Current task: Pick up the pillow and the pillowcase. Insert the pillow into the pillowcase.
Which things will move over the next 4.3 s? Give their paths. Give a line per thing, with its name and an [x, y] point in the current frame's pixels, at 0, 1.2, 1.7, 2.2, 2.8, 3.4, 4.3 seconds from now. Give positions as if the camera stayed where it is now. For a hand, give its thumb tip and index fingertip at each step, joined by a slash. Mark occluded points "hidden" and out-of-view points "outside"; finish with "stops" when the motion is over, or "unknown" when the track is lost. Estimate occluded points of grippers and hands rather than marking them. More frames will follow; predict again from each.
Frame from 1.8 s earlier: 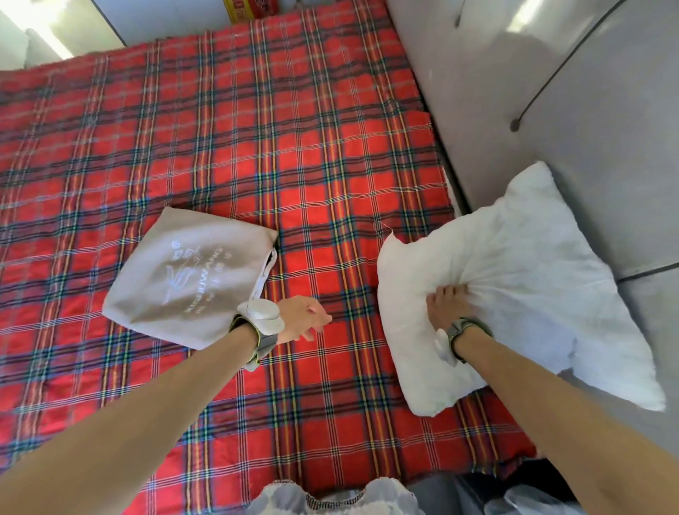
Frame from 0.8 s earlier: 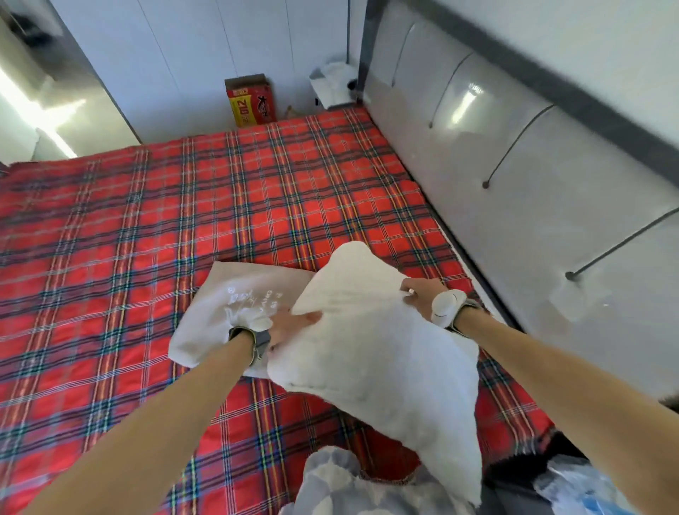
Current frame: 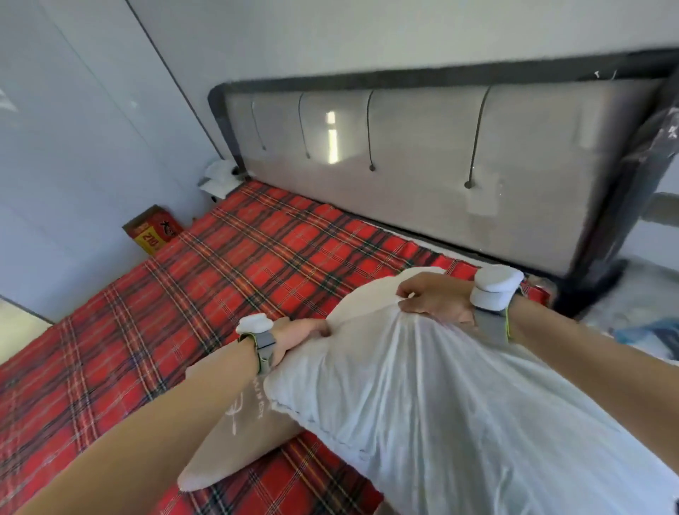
white pillow: [456, 409] [374, 448] [404, 440] [406, 427] [412, 435] [405, 428] [405, 428]
beige printed pillowcase: [239, 425] [241, 395] [297, 398] [288, 318] [331, 313] [329, 317] [312, 253]
left hand: [331, 333]/[322, 338] [290, 386]/[297, 382] [302, 379]/[301, 383] [284, 248]/[290, 252] [291, 288]/[300, 292] [318, 281]/[308, 289] [247, 249]/[260, 233]
right hand: [398, 305]/[398, 312] [334, 388]/[337, 390] [379, 344]/[383, 344] [380, 346]/[378, 348] [390, 347]/[391, 355] [349, 336]/[363, 315] [366, 264]/[370, 250]

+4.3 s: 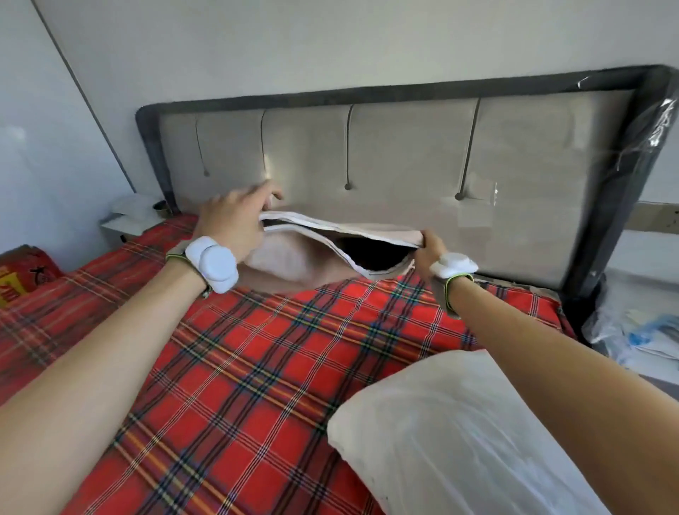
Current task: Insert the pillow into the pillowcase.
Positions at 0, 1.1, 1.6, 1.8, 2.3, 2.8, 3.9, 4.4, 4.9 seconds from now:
white pillow: [472, 446] [539, 475] outside outside outside outside outside outside outside
beige printed pillowcase: [318, 255] [326, 366] [328, 378] [328, 382] [330, 393] [333, 386] [329, 382] [332, 395] [332, 399]
left hand: [250, 219]/[276, 193] [360, 453]/[379, 437] unknown
right hand: [414, 251]/[408, 238] [452, 365]/[456, 362] [402, 428]/[396, 400] [415, 411]/[411, 389] [399, 427]/[389, 405] [382, 474]/[347, 443] [411, 457]/[396, 419] [410, 416]/[406, 410] unknown

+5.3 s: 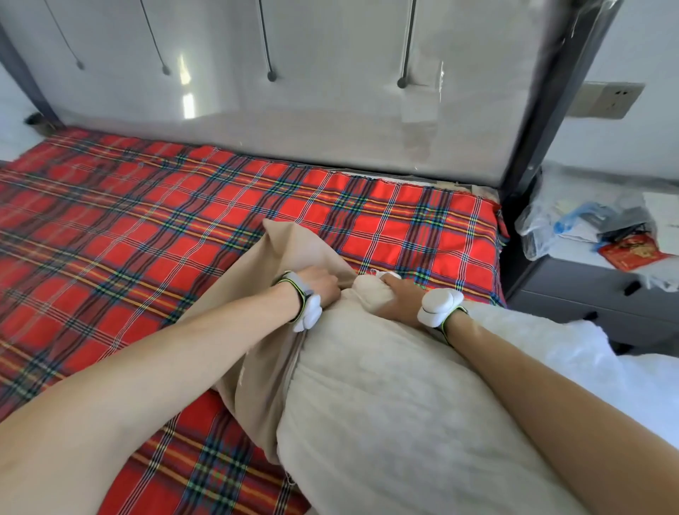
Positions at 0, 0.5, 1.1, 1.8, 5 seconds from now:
white pillow: [451, 414] [451, 420] [446, 426] [449, 437] [447, 341]
beige printed pillowcase: [265, 319] [250, 340] [244, 350] [243, 354] [296, 171]
left hand: [326, 292]/[322, 297] [324, 281]/[333, 278] [332, 273]/[338, 272] [318, 269]/[310, 275] [314, 190]/[319, 162]
right hand: [369, 305]/[369, 280] [353, 332]/[355, 279] [329, 362]/[317, 322] [319, 350]/[296, 301] [331, 207]/[346, 194]

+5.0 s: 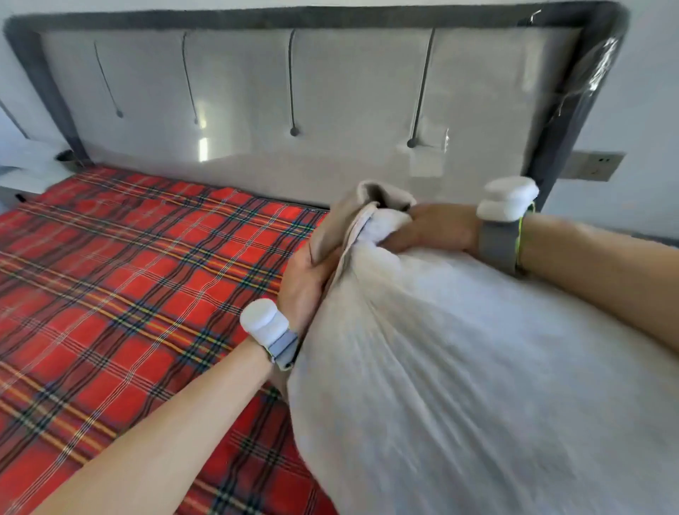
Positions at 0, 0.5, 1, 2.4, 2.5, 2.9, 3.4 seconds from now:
white pillow: [477, 382] [612, 388] [495, 486] [495, 509] [493, 513] [500, 502] outside
beige printed pillowcase: [342, 225] [365, 275] [380, 307] [369, 322] [370, 317] [364, 316] [348, 328]
right hand: [372, 257]/[379, 244] [422, 267]/[428, 249] [353, 404]/[345, 365] [354, 412]/[360, 383] [354, 411]/[358, 381] [387, 367]/[387, 367] [373, 388]/[365, 373]

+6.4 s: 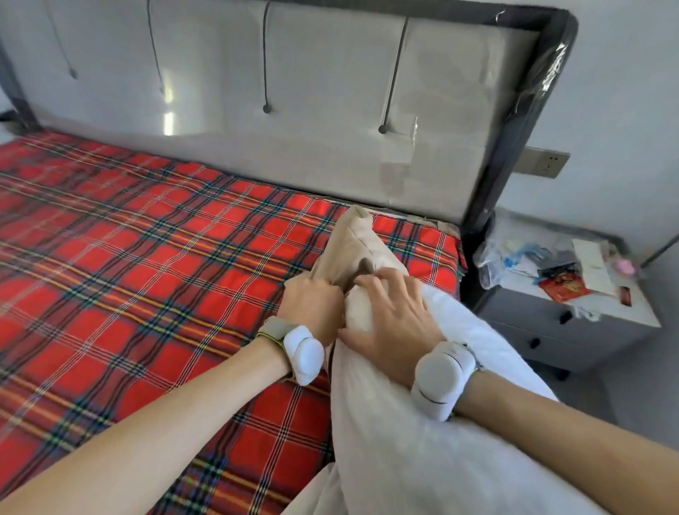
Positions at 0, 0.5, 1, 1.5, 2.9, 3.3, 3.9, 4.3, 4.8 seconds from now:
white pillow: [446, 425] [430, 432] [423, 441] [387, 469] [368, 473] [379, 474] [395, 475] [402, 474] [405, 477]
beige printed pillowcase: [350, 253] [341, 252] [335, 257] [298, 271] [284, 276] [282, 286] [295, 298] [298, 296] [308, 302]
left hand: [333, 312]/[331, 304] [322, 282]/[326, 265] [323, 320]/[326, 301] [328, 328]/[330, 320] [316, 329]/[327, 325] [313, 324]/[318, 319] [314, 323]/[319, 311] [313, 323]/[321, 309] [342, 360]/[331, 361]
right hand: [338, 326]/[357, 288] [319, 359]/[321, 304] [322, 337]/[317, 324] [317, 391]/[320, 349] [344, 351]/[346, 320] unknown

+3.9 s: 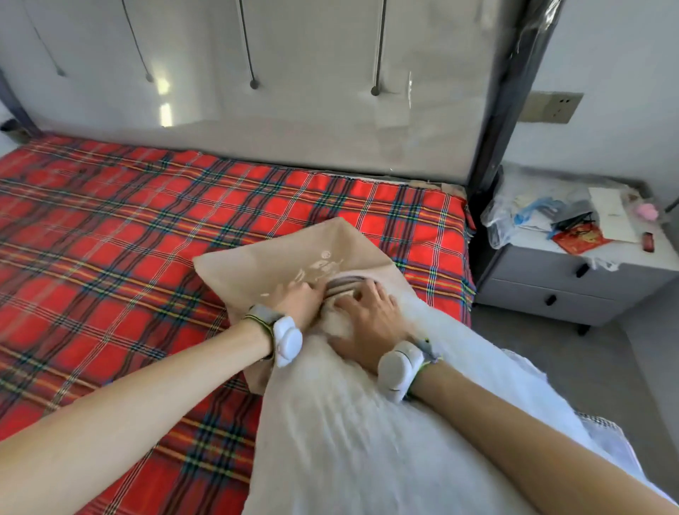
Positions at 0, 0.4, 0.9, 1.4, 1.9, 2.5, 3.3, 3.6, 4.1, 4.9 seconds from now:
white pillow: [403, 430] [411, 429] [415, 432] [404, 438] [409, 439] [406, 426] [525, 279] [429, 377] [450, 396] [470, 403]
beige printed pillowcase: [297, 271] [300, 268] [307, 273] [296, 272] [302, 271] [295, 273] [361, 95] [364, 227] [370, 230] [361, 233]
left hand: [317, 294]/[322, 282] [317, 294]/[324, 280] [346, 326]/[334, 328] [360, 296]/[363, 290] [375, 304]/[365, 306] [363, 297]/[373, 289] [366, 167]/[369, 171] [356, 273]/[357, 260] [354, 261]/[354, 254] [351, 281]/[345, 284]
right hand: [331, 343]/[337, 310] [326, 346]/[325, 316] [337, 337]/[340, 334] [367, 316]/[371, 315] [346, 339]/[355, 325] [401, 319]/[407, 315] [384, 170]/[384, 165] [353, 270]/[377, 256] [353, 323]/[354, 273] [369, 303]/[392, 280]

